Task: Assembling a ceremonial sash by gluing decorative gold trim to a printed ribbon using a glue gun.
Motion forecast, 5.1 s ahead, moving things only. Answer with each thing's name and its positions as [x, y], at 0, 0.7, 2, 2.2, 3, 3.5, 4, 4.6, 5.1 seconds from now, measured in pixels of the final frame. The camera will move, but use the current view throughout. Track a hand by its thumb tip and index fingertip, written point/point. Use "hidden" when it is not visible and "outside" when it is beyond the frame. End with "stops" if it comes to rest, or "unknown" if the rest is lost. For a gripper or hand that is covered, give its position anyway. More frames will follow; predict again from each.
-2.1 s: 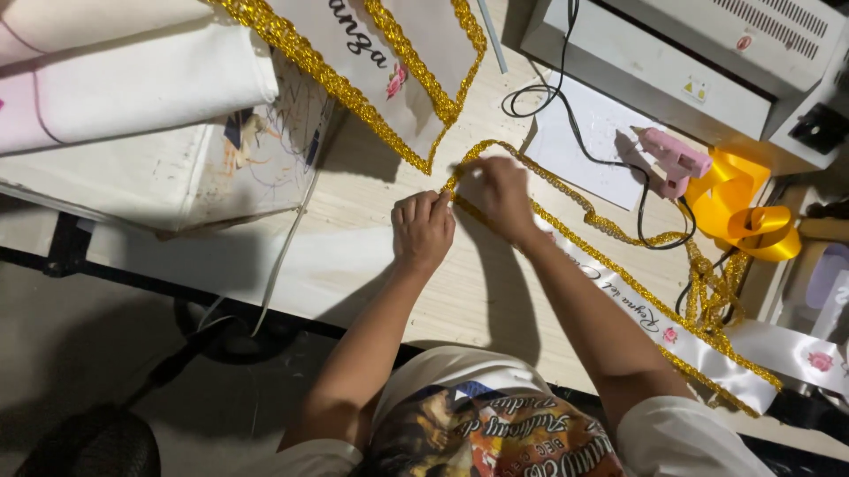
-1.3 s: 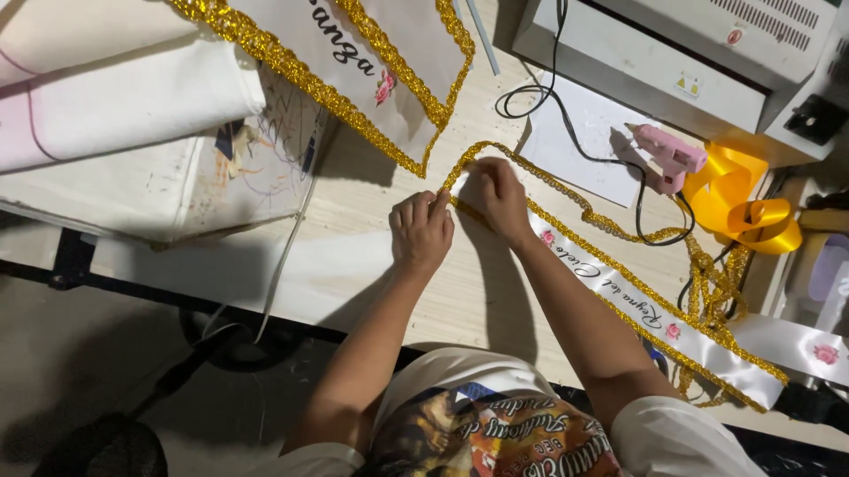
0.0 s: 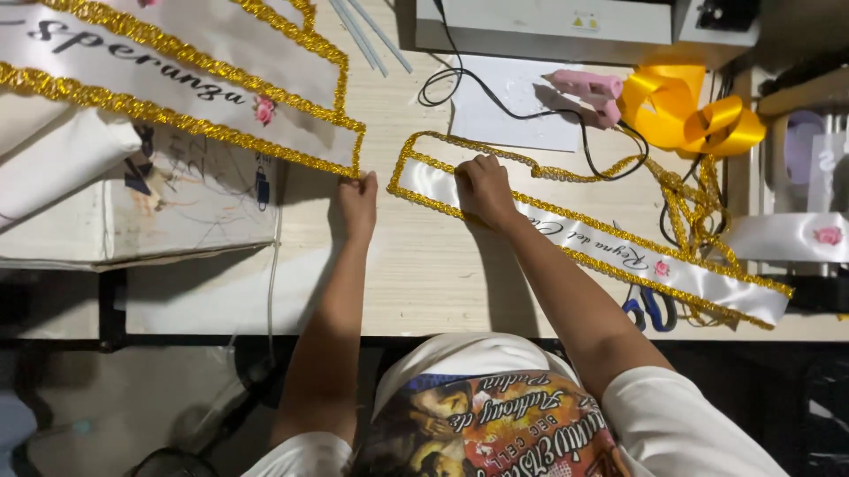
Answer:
white Reyna del Cielo sash: [584, 241] [576, 245] [584, 252] [564, 252] [562, 254] [554, 254] stops
loose gold trim strand: [544, 172] [544, 172] [566, 178] [554, 183] [554, 179] [546, 171] [542, 168] [534, 172] [609, 199]
blue-handled scissors: [646, 299] [683, 309] [558, 234] [543, 226] [525, 206] [518, 193] [520, 189] [516, 188] [525, 171]
left hand: [375, 174]/[369, 179] [406, 167]/[393, 159] [428, 183]/[431, 159] [431, 203]/[434, 164] [456, 179]/[456, 128] [462, 168]/[465, 126] [468, 167]/[473, 132] [469, 164]/[476, 135] [476, 163]/[480, 124]
right hand: [461, 179]/[458, 171] [678, 294]/[681, 283] [561, 279]/[556, 248] [557, 274]/[550, 242] [549, 269]/[519, 229] [543, 261]/[503, 212] [556, 262]/[496, 209] [550, 256]/[492, 205] [552, 248]/[507, 196]

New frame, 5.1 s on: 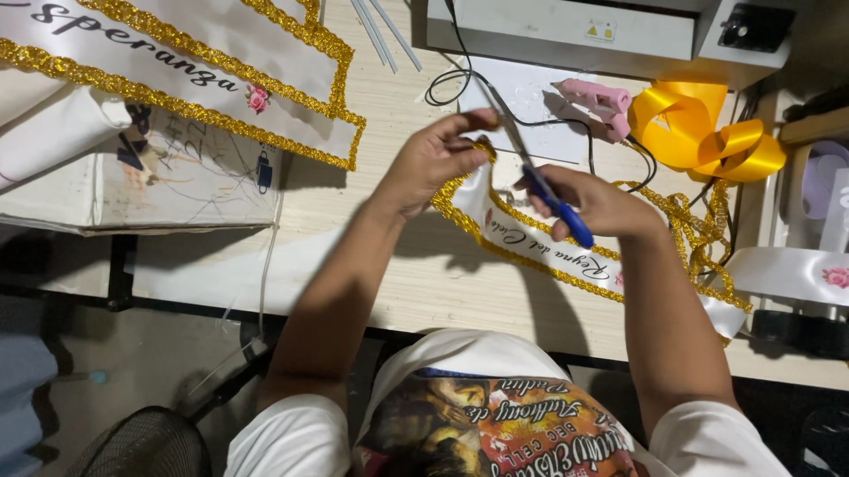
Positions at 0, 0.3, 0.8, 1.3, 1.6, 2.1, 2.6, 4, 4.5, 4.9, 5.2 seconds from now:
white Reyna del Cielo sash: [550, 252] [563, 231] [583, 229] [566, 229] [565, 249] [553, 238] [549, 237] [537, 235] [510, 120] [596, 139] [581, 228]
blue-handled scissors: [531, 170] [606, 198] [658, 224] [648, 195] [673, 220] stops
left hand: [487, 160]/[495, 122] [451, 147]/[442, 88] [429, 139]/[426, 93] [455, 146]/[456, 101] [472, 154]/[475, 107] [455, 171]/[453, 170] [459, 174]/[457, 172] [381, 115]/[418, 96] [525, 154]/[507, 130] [468, 167]/[474, 157] [448, 166]/[449, 166]
right hand: [555, 247]/[519, 194] [612, 235]/[621, 196] [660, 246]/[669, 221] [630, 197]/[643, 184] [482, 170]/[485, 154] [517, 135]/[506, 141] [483, 167]/[488, 128] [465, 111]/[481, 92] unknown

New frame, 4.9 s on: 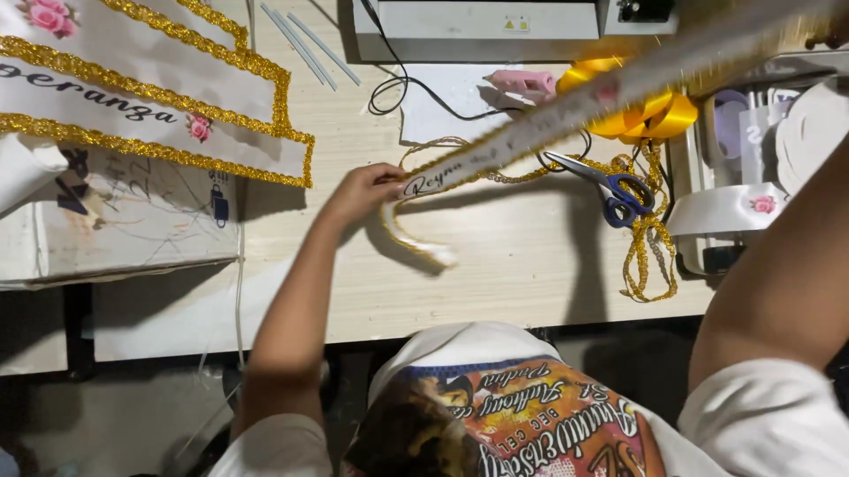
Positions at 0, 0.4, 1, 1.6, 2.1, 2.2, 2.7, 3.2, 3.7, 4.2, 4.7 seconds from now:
white Reyna del Cielo sash: [511, 143] [520, 226] [515, 241] [524, 223] [534, 213] [530, 213] [532, 224] [526, 224] [511, 237] stops
loose gold trim strand: [524, 176] [524, 176] [524, 176] [524, 176] [519, 193] [513, 194] [553, 265] [533, 270] [529, 292] [466, 268] [428, 277]
pink glue gun: [527, 85] [527, 85] [527, 85] [527, 85] [527, 85] [527, 85] [527, 85] [527, 85] [527, 85] [527, 85] [493, 116]
left hand: [404, 188]/[408, 178] [386, 191]/[387, 190] [449, 205]/[431, 168] [445, 243]/[451, 235] [456, 227]/[460, 216] [455, 226]/[459, 216] [457, 216]/[463, 206] [447, 225]/[453, 214] [445, 244]/[445, 230] [384, 251]/[398, 248] [371, 246]/[373, 236]

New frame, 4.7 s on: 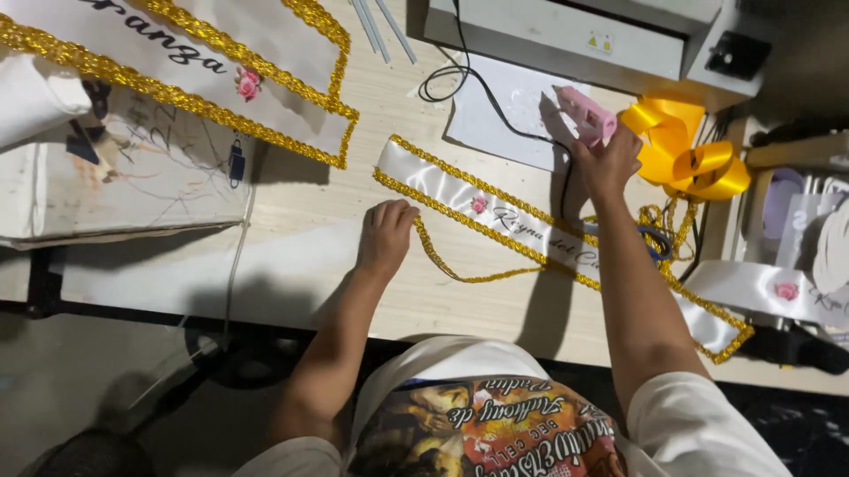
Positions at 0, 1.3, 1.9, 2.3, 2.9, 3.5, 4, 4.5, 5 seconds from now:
pink glue gun: [588, 115] hidden [434, 151] [422, 153] [423, 147] [431, 137] [437, 126] [438, 124] [574, 110]
left hand: [409, 220]/[415, 210] [428, 219]/[429, 206] stops
right hand: [581, 142]/[617, 115] [755, 118]/[750, 98] [438, 164]/[440, 158] [425, 166]/[431, 158] [429, 163]/[437, 150] [439, 151]/[452, 142] [443, 141]/[457, 129] [446, 141]/[458, 131] [572, 128]/[569, 123]

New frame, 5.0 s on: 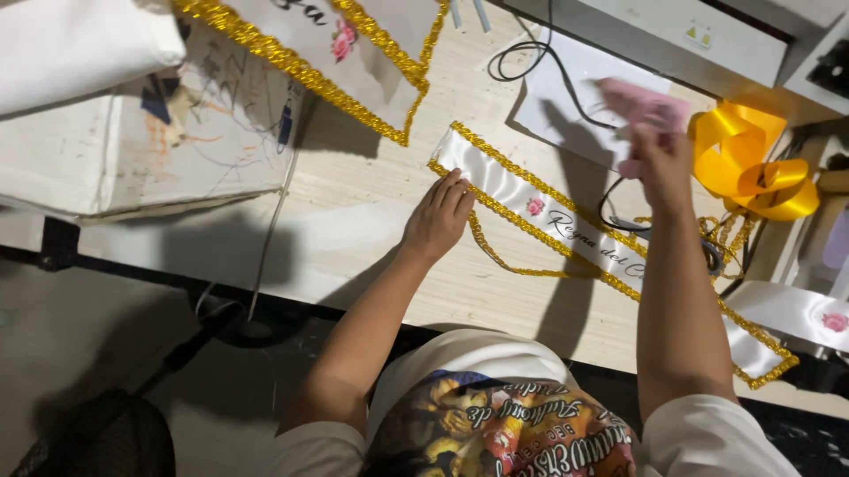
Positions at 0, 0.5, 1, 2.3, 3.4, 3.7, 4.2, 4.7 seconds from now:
loose gold trim strand: [520, 272] [524, 277] [525, 273] [548, 220] [556, 226] [522, 176] [535, 165] [526, 161]
pink glue gun: [643, 111] [679, 129] [681, 109] stops
translucent glue stick: [482, 15] [482, 15] [482, 15] [482, 15] [482, 15] [482, 15] [482, 15] outside
left hand: [466, 202]/[469, 190] [464, 206]/[468, 195] [462, 207]/[471, 196] [491, 183]/[488, 181] [494, 201]/[489, 192] [455, 170]/[454, 167] [476, 192]/[472, 188] [473, 190]/[471, 185]
right hand: [635, 131]/[632, 124] [662, 144]/[675, 135] [642, 181]/[671, 172] [558, 252]/[558, 228] [514, 201]/[514, 163] [510, 183]/[508, 182] outside [462, 23]/[469, 13]

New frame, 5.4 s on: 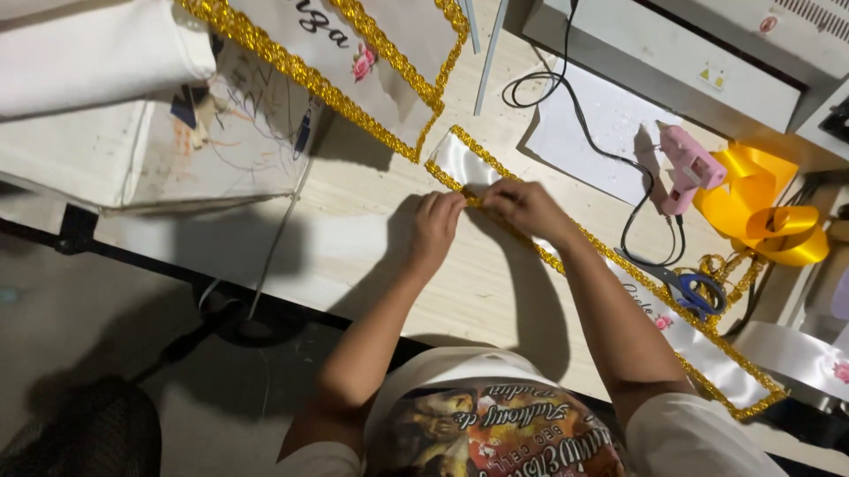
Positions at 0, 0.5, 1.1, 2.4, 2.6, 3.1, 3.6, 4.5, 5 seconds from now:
loose gold trim strand: [537, 238] [533, 187] [526, 171] [518, 169] [518, 169] [516, 179] [523, 180] stops
left hand: [462, 203]/[459, 198] [436, 180]/[437, 172] [431, 163]/[428, 172] [432, 180]/[433, 170] [433, 180]/[433, 170] [431, 179]/[430, 171] [432, 180]/[431, 172] [459, 204]/[444, 200] [448, 187]/[442, 172]
right hand: [488, 203]/[484, 201] [476, 150]/[478, 149] [459, 125]/[460, 119] [462, 122]/[466, 113] [464, 122]/[465, 112] [463, 127]/[463, 103] [470, 93]/[470, 80] [458, 159]/[452, 137] [462, 168]/[455, 138]

